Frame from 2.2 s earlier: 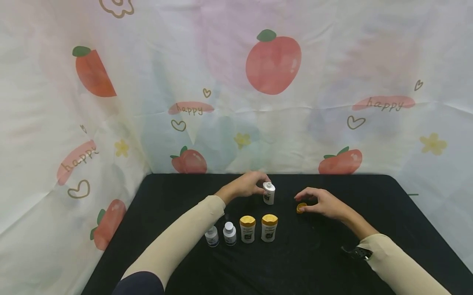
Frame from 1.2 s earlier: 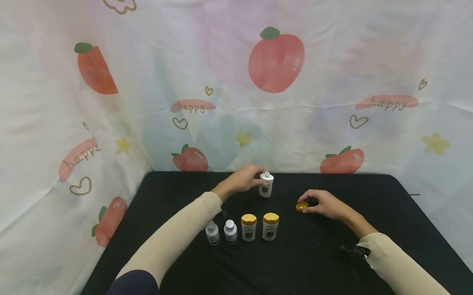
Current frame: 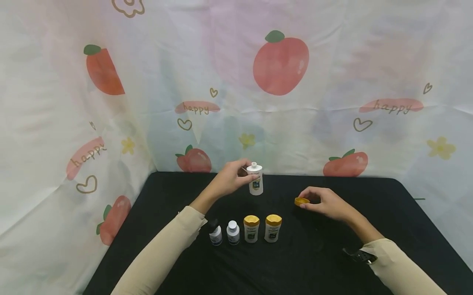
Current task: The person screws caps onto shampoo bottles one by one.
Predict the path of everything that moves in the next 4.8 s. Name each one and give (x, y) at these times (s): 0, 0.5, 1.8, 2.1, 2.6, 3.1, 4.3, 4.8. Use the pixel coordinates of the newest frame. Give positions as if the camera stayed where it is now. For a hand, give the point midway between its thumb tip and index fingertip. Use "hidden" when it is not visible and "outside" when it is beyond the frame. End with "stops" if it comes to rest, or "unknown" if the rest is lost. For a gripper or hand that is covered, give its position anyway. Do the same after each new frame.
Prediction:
small white shampoo bottle: (256, 180) (251, 181) (255, 191) (257, 194) (260, 195) stops
gold oval bottle cap: (302, 202) (299, 194) (286, 188) (285, 186) (284, 182) (285, 178) (276, 174) (270, 172)
left hand: (265, 174) (262, 175) (266, 185) (268, 187) (271, 187) stops
right hand: (307, 203) (305, 194) (294, 188) (292, 188) (289, 184) (289, 179) (283, 177) (278, 174)

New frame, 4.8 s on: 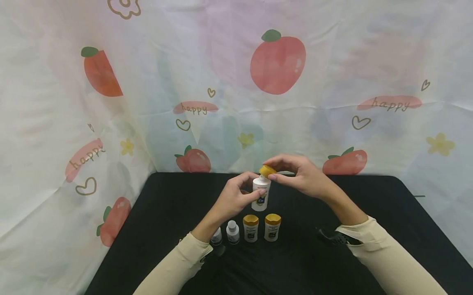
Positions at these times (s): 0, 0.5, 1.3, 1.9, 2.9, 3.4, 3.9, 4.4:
gold oval bottle cap: (268, 171) (264, 175) stops

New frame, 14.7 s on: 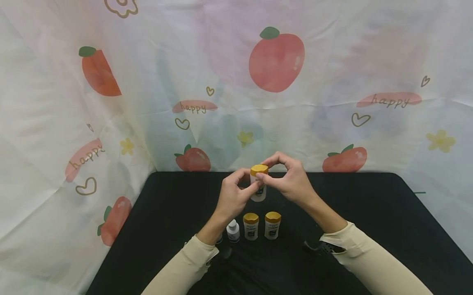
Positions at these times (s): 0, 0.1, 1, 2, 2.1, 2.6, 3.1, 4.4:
small white shampoo bottle: (259, 187) (258, 187) (264, 190) (286, 200) (287, 201) (290, 209) (292, 216) (292, 227)
gold oval bottle cap: (259, 170) (258, 170) (264, 173) (288, 184) (289, 186) (292, 194) (295, 202) (294, 215)
left hand: (270, 179) (269, 178) (274, 180) (296, 191) (297, 193) (299, 201) (301, 209) (299, 220)
right hand: (268, 171) (267, 171) (271, 175) (295, 185) (296, 186) (300, 195) (302, 202) (301, 214)

